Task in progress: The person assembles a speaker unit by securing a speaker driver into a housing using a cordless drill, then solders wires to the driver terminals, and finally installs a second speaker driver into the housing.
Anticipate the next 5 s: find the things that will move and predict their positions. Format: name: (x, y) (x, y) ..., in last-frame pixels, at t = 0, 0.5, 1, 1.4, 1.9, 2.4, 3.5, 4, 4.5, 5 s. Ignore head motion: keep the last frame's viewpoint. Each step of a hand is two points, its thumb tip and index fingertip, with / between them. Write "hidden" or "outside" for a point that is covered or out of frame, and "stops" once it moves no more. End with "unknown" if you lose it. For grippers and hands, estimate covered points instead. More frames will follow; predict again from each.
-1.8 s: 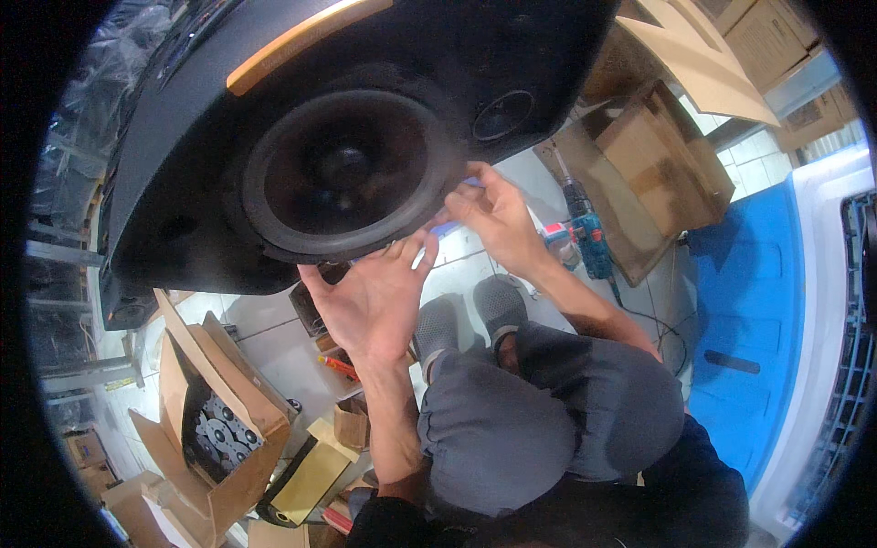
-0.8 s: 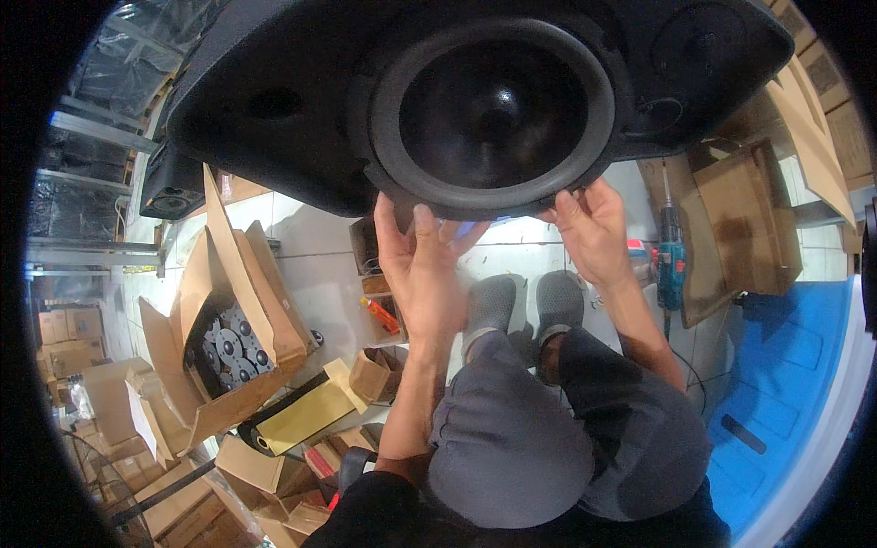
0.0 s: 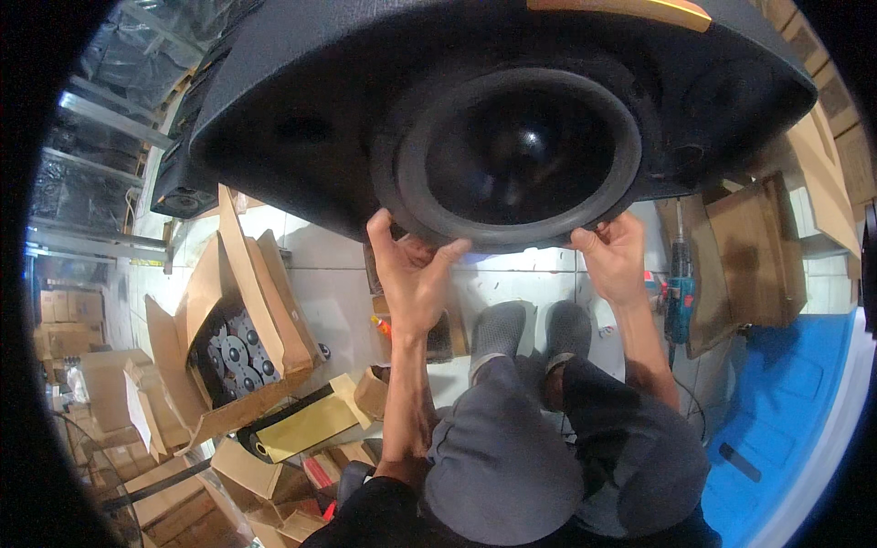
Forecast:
round black speaker driver: (521, 153) (522, 143) (515, 134) (514, 129) (513, 125) (507, 121) (511, 124) (504, 117) stops
left hand: (458, 245)/(403, 208) (456, 231)/(393, 201) (444, 214)/(406, 219) (446, 207)/(403, 219) (449, 204)/(406, 213) (438, 206)/(407, 212) (495, 204)/(443, 224) (501, 198)/(438, 217) (495, 199)/(421, 203) (495, 197)/(423, 205)
right hand: (570, 233)/(570, 210) (576, 219)/(577, 194) (567, 204)/(564, 201) (568, 196)/(567, 199) (570, 194)/(578, 208) (566, 189)/(571, 204) (566, 187)/(575, 194) (563, 183)/(572, 187) (568, 180)/(580, 186) (650, 238)/(653, 236)

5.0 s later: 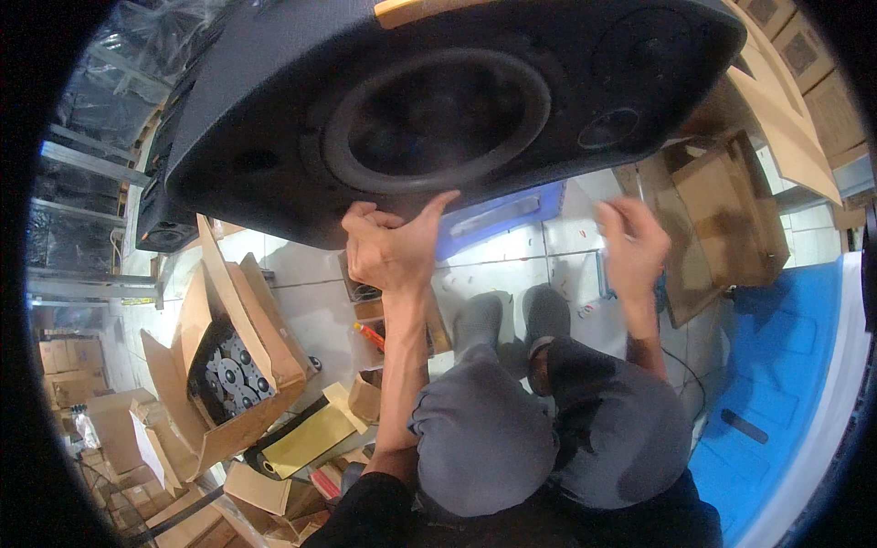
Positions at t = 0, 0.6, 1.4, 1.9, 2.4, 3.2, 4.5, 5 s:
round black speaker driver: (437, 118) (434, 109) (443, 125) (469, 105) (441, 124) (400, 154) (437, 113) (439, 111)
teal cordless drill: (659, 284) (659, 284) (745, 425) hidden (499, 418) (523, 356) (520, 344) (524, 342)
left hand: (446, 194)/(378, 210) (441, 191)/(371, 206) (454, 181)/(375, 195) (466, 178)/(385, 189) (432, 181)/(378, 184) (441, 184)/(368, 200) (448, 188)/(375, 205) (450, 189)/(378, 207)
right hand: (605, 212)/(609, 209) (616, 307)/(629, 288) (764, 412)/(773, 388) unknown

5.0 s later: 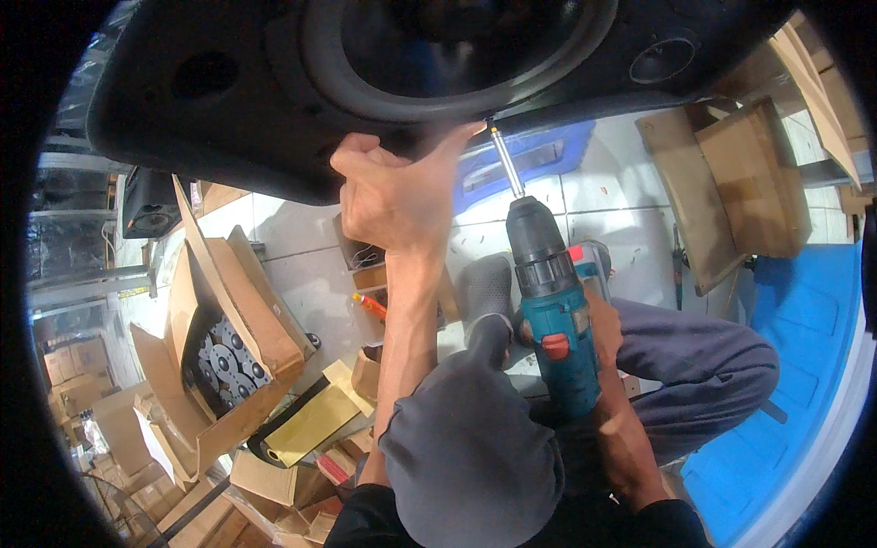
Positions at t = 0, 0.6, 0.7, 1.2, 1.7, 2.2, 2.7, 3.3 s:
round black speaker driver: (455, 33) (457, 29) (457, 28) (460, 29) (467, 19) stops
teal cordless drill: (555, 312) (553, 306) (551, 305) (560, 307) (554, 295) (530, 294) (532, 308) (528, 302)
right hand: (540, 309)/(560, 288) (532, 318)/(545, 295) (539, 308)/(554, 279) (592, 294)/(592, 261) (558, 297)/(569, 262) (505, 308)/(512, 277) (562, 303)/(568, 263) (553, 295)/(557, 259)

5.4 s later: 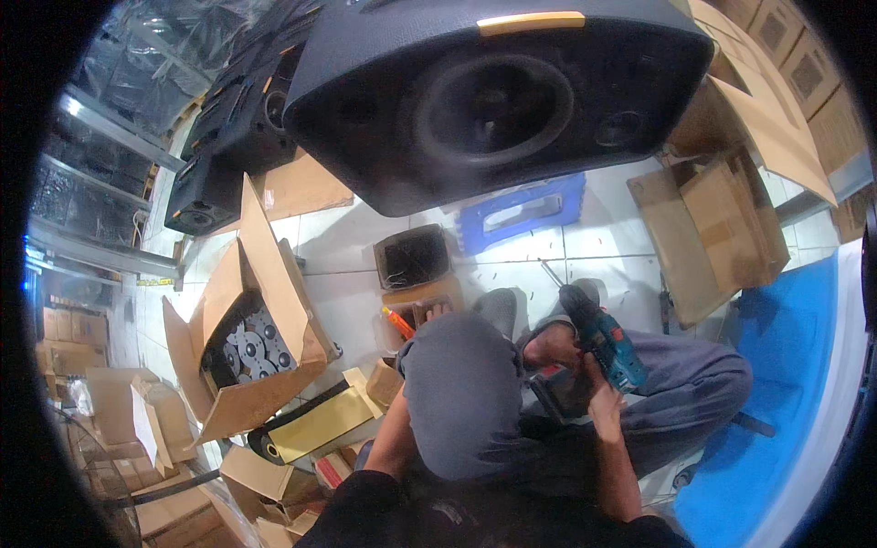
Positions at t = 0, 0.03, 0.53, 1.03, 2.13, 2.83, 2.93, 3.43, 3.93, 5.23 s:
teal cordless drill: (602, 340) (602, 340) (600, 337) (604, 335) (644, 345) (645, 340) (646, 340) (611, 338) (596, 345) (588, 352)
left hand: (452, 321)/(442, 307) (452, 321)/(441, 308) (454, 325)/(444, 317) (447, 315)/(442, 312) (447, 310)/(449, 305) (443, 316)/(442, 311) (444, 316)/(443, 311) (436, 323)/(439, 317) (448, 310)/(450, 304) (495, 251)/(503, 261)
right hand: (584, 369)/(583, 353) (584, 367)/(584, 353) (582, 356)/(581, 348) (588, 360)/(587, 352) (608, 366)/(608, 350) (614, 361)/(607, 352) (615, 362)/(607, 353) (596, 357)/(592, 352) (578, 372)/(578, 361) (577, 378)/(572, 362)

